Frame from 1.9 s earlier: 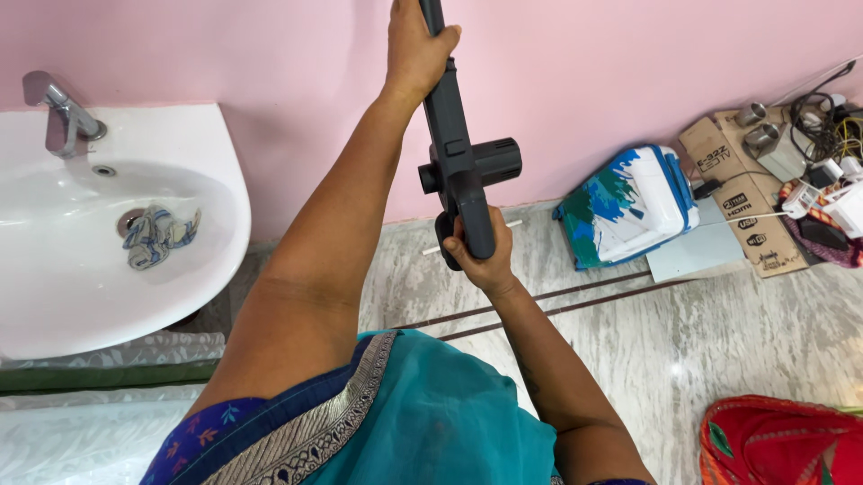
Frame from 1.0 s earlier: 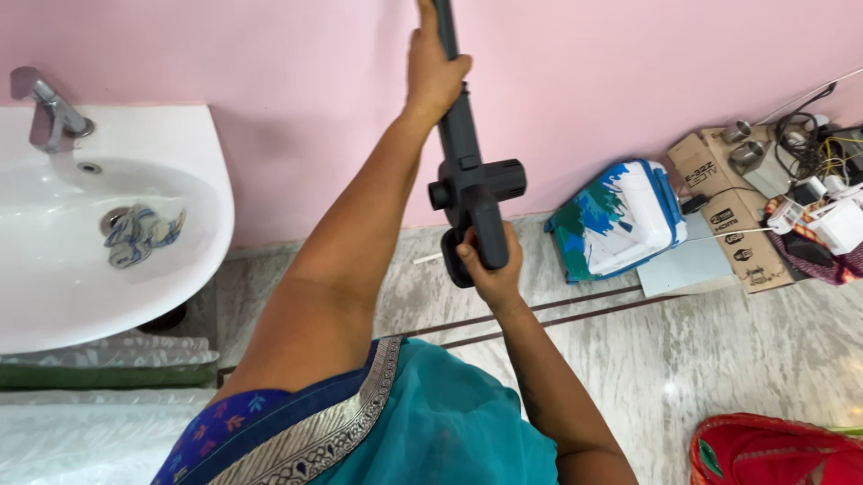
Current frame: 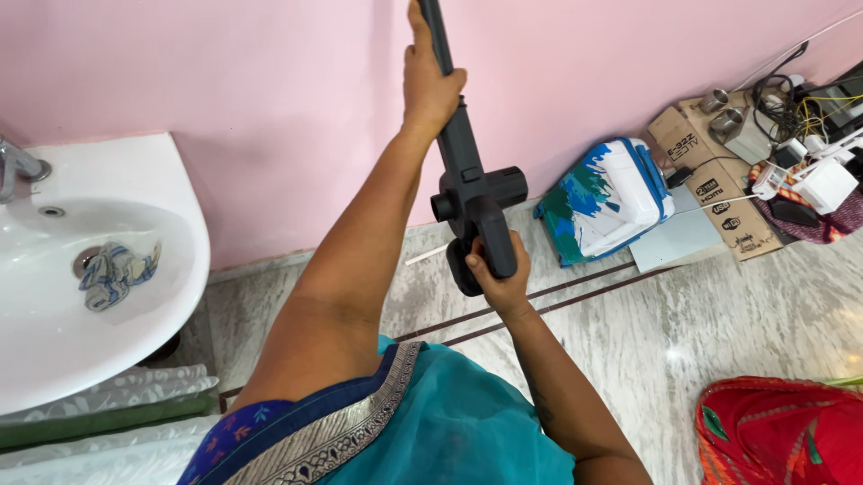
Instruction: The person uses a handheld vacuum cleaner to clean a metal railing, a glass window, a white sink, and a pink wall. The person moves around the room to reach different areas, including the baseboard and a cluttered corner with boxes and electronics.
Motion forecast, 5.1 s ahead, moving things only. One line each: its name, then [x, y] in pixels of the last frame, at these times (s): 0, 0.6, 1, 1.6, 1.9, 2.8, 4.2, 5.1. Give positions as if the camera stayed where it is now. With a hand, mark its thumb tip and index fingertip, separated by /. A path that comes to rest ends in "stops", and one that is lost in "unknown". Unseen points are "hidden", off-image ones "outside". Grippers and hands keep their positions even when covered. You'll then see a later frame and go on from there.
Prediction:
black handheld vacuum cleaner: [468, 170] [490, 165] [501, 155] [518, 150] [520, 154] [532, 144] [578, 136] [583, 118]
left hand: [451, 73]/[400, 5] [478, 69]/[431, 2] [485, 54]/[455, 7] [518, 48]/outside [527, 57]/outside [532, 41]/outside [565, 46]/outside [561, 21]/outside
right hand: [463, 256]/[480, 240] [485, 250]/[502, 235] [498, 244]/[514, 228] [513, 239]/[528, 213] [507, 236]/[522, 214] [528, 223]/[542, 203] [581, 210]/[591, 200] [596, 195]/[608, 179]

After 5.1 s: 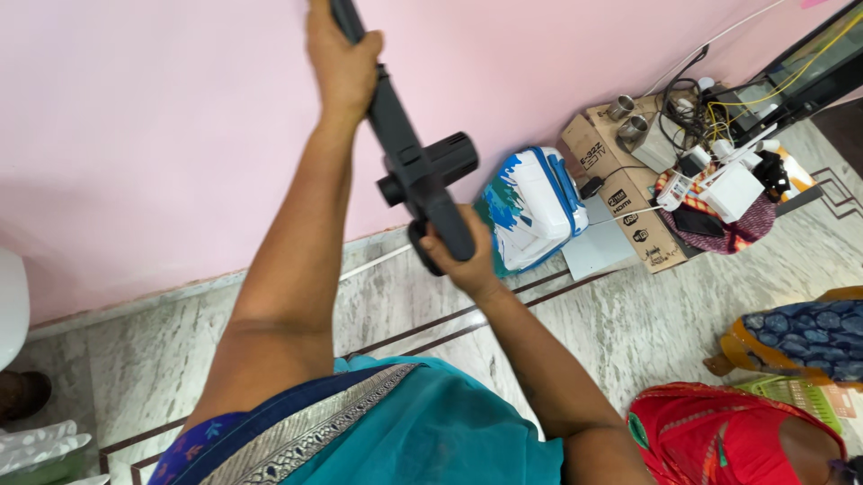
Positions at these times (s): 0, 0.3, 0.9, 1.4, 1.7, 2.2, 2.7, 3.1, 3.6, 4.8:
black handheld vacuum cleaner: [407, 151] [438, 148] [441, 158] [457, 157] [431, 153] [456, 143] [478, 140] [516, 145] [519, 132] [531, 119]
left hand: [377, 38]/outside [413, 39]/[383, 1] [417, 52]/[388, 16] [431, 61]/outside [408, 47]/outside [448, 40]/outside [473, 35]/outside [510, 52]/outside [536, 67]/outside [535, 40]/outside
right hand: [422, 242]/[438, 221] [451, 235]/[464, 220] [459, 240]/[470, 225] [467, 237]/[475, 223] [452, 235]/[463, 221] [463, 233]/[475, 215] [481, 225]/[494, 209] [514, 220]/[523, 207] [489, 213]/[509, 205] [516, 208]/[533, 190]

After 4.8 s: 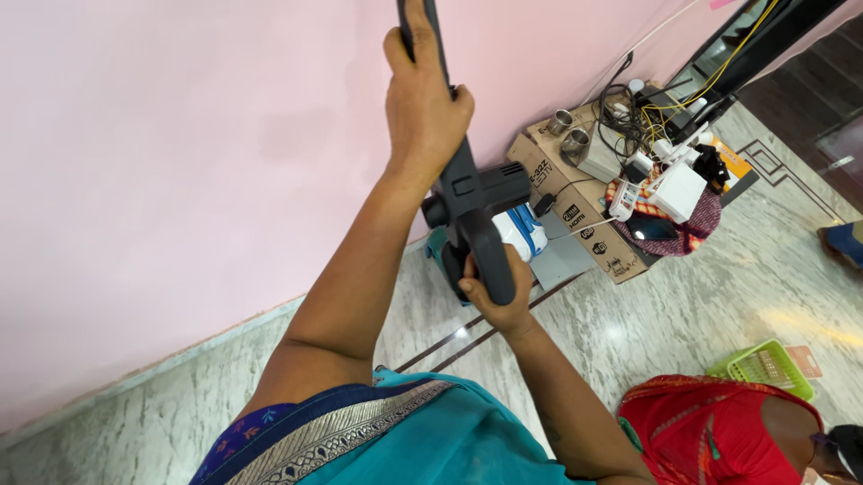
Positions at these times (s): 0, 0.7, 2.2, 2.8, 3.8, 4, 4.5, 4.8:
black handheld vacuum cleaner: [461, 181] [481, 177] [497, 151] [515, 139] [528, 149] [506, 158] [511, 153] [540, 160]
left hand: [452, 92]/[408, 1] [481, 101]/[454, 11] [469, 64]/[450, 4] [487, 11]/outside [499, 26]/outside [479, 42]/[439, 19] [470, 57]/outside [502, 77]/[462, 13]
right hand: [461, 279]/[477, 253] [478, 268]/[490, 247] [516, 234]/[516, 217] [547, 226]/[543, 205] [557, 233]/[559, 217] [550, 241]/[552, 226] [550, 237]/[554, 219] [569, 234]/[566, 219]

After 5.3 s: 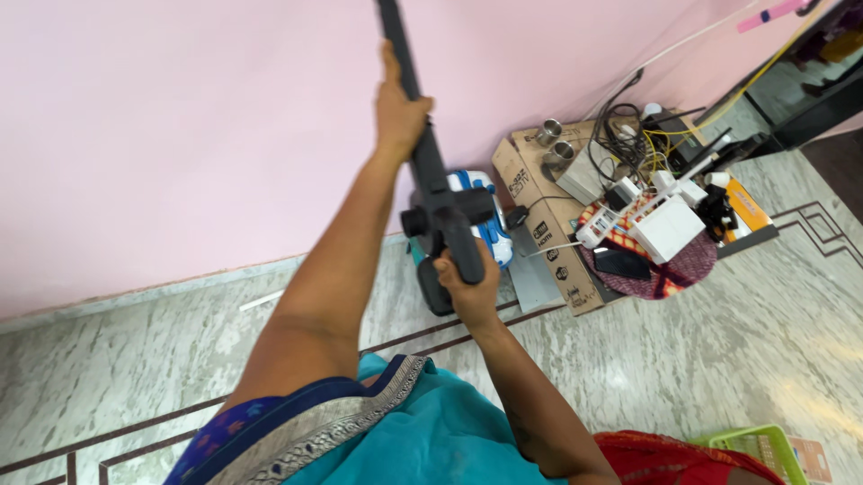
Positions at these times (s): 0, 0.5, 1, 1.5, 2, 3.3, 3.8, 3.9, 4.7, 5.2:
black handheld vacuum cleaner: [433, 181] [422, 208] [399, 231] [373, 255] [361, 272] [355, 284] [356, 288] [341, 290] [332, 296] [320, 296]
left hand: [425, 100]/[377, 31] [410, 134]/[360, 81] [396, 163]/[349, 111] [369, 186]/[322, 141] [363, 207]/[337, 177] [357, 232]/[324, 192] [356, 235]/[326, 198] [344, 234]/[310, 196] [332, 244]/[297, 211] [317, 241]/[275, 206]
right hand: [434, 260]/[447, 249] [427, 283]/[440, 272] [400, 309]/[418, 296] [374, 328]/[392, 316] [354, 335]/[372, 323] [353, 348]/[366, 339] [351, 350]/[364, 343] [341, 354]/[355, 345] [335, 356]/[348, 346] [329, 354]/[341, 341]

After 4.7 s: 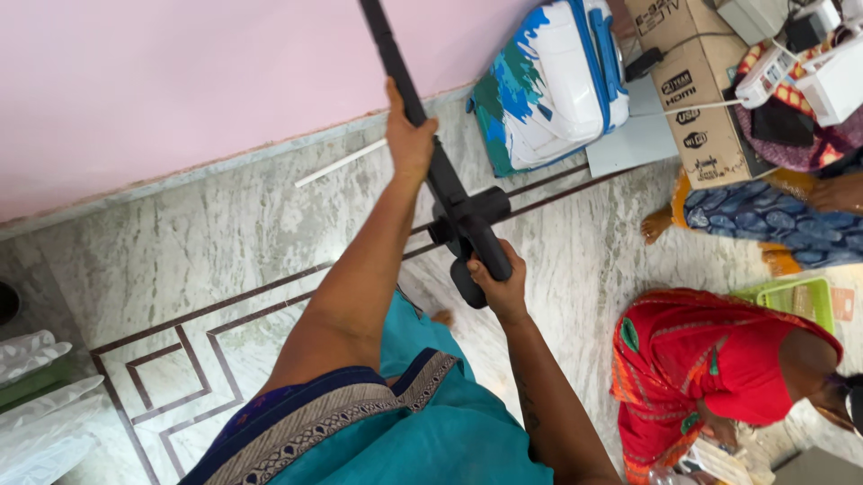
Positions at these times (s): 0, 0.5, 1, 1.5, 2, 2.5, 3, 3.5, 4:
black handheld vacuum cleaner: [449, 189] [437, 190] [411, 199] [396, 198] [350, 217] [318, 234] [283, 246] [262, 252] [237, 253]
left hand: [434, 120]/[386, 74] [416, 116]/[362, 69] [403, 134]/[330, 81] [381, 131]/[314, 86] [343, 147]/[275, 98] [304, 161]/[238, 112] [292, 172]/[216, 110] [251, 183]/[182, 125] [225, 185]/[147, 132]
right hand: [469, 260]/[476, 247] [467, 259]/[468, 242] [452, 273]/[447, 253] [437, 267]/[430, 249] [383, 294]/[384, 276] [336, 313]/[346, 294] [279, 340]/[302, 306] [265, 345]/[285, 312] [243, 352]/[268, 314]

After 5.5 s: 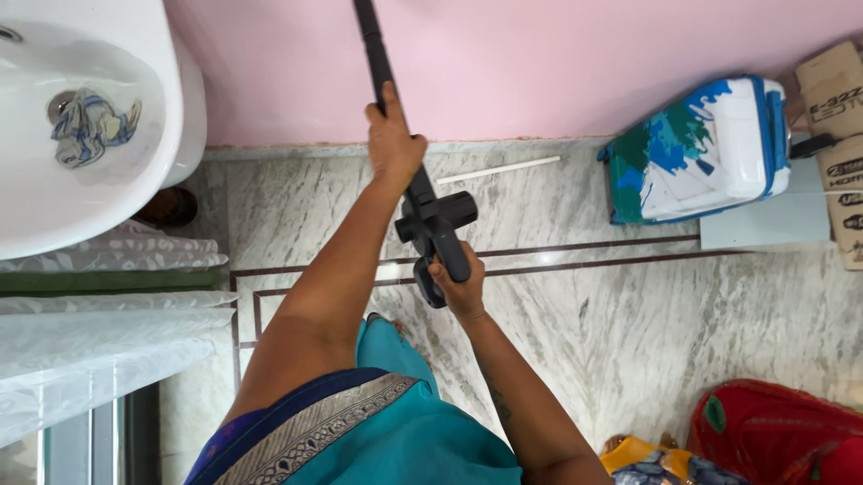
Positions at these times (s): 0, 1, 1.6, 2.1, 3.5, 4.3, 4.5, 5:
black handheld vacuum cleaner: [421, 191] [348, 197] [312, 201] [296, 200] [328, 203] [356, 193] [361, 187] [371, 180]
left hand: [414, 140]/[382, 83] [345, 146]/[305, 90] [309, 152]/[265, 95] [291, 152]/[240, 98] [329, 159]/[277, 103] [343, 114]/[334, 103] [350, 111]/[341, 102] [379, 128]/[325, 97]
right hand: [428, 268]/[438, 251] [358, 269]/[370, 250] [316, 276]/[331, 257] [300, 275]/[316, 257] [334, 282]/[349, 263] [406, 284]/[396, 264] [386, 283]/[392, 269] [377, 260]/[390, 249]

